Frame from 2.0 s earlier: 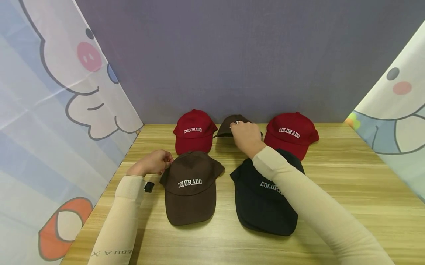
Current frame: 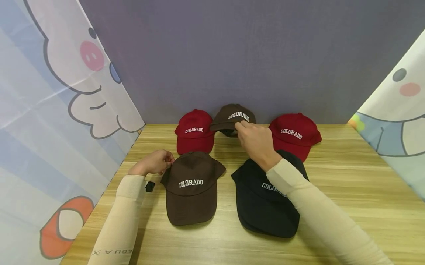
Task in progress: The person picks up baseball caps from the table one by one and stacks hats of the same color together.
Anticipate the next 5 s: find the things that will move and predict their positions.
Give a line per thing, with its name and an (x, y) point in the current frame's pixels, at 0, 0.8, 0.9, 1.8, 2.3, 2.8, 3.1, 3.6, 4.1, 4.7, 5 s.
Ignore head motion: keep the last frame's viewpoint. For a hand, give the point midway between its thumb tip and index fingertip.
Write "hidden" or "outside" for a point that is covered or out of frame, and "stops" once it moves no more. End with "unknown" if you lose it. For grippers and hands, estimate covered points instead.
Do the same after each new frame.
brown baseball cap: (235, 119) (234, 118) (233, 119) (231, 118) (228, 119) (224, 122) (223, 122) (223, 122) (214, 122) (203, 132) (201, 137)
right hand: (244, 130) (245, 132) (244, 133) (244, 133) (241, 136) (236, 140) (235, 140) (237, 140) (223, 139) (205, 150) (202, 156)

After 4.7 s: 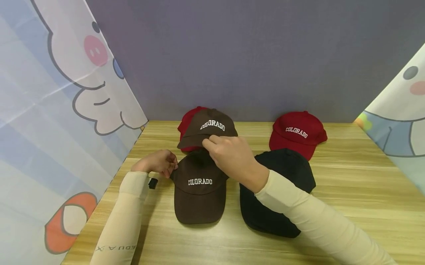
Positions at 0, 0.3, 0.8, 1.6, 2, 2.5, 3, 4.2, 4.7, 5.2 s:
brown baseball cap: (209, 130) (206, 135) (204, 143) (202, 158) (201, 163) (202, 168) (202, 171) stops
left hand: (171, 170) (171, 170) (170, 170) (170, 168) (171, 169) (170, 169) (171, 168) (189, 150) (192, 153) (192, 154)
right hand: (211, 148) (207, 154) (205, 166) (198, 186) (201, 192) (200, 200) (199, 205) (197, 210) (205, 211) (260, 149)

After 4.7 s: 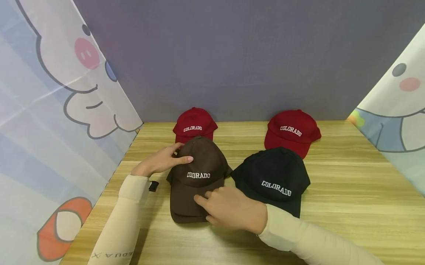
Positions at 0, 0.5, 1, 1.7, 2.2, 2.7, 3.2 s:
brown baseball cap: (198, 175) (198, 175) (197, 175) (188, 177) (184, 180) stops
brown baseball cap: (189, 219) (189, 219) (195, 219) (185, 220) (181, 225) stops
stack of black baseball caps: (272, 189) (272, 189) (271, 190) (254, 186) stops
left hand: (187, 154) (188, 155) (188, 157) (178, 159) (173, 162) (172, 163) unknown
right hand: (201, 212) (254, 148) (288, 156) (261, 152) (264, 144) (281, 149) unknown

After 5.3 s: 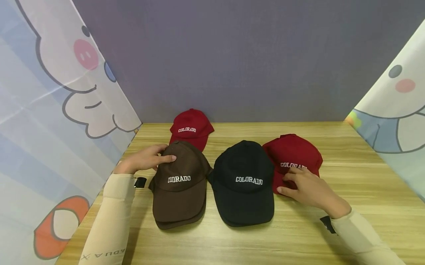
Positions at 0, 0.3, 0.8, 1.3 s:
left hand: (171, 158) (167, 147) (169, 151) unknown

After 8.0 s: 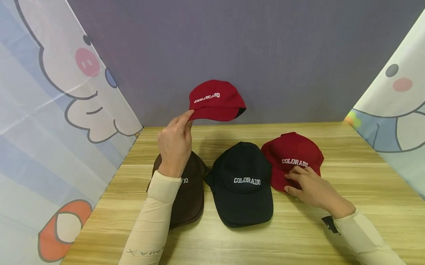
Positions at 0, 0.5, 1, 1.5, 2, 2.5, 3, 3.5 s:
red baseball cap: (216, 101) (223, 99) (229, 101) (235, 103) (240, 104) (240, 106) (246, 105) (257, 103)
left hand: (191, 112) (197, 114) (203, 116) (206, 116) (207, 117) (215, 117) (228, 114) (236, 111)

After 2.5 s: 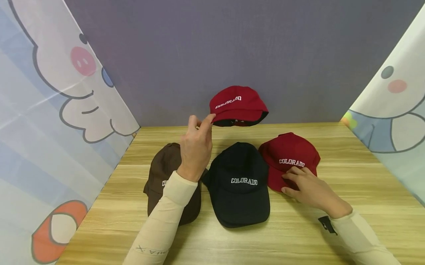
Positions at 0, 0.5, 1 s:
red baseball cap: (238, 106) (244, 105) (254, 104)
left hand: (213, 118) (225, 115) (233, 111)

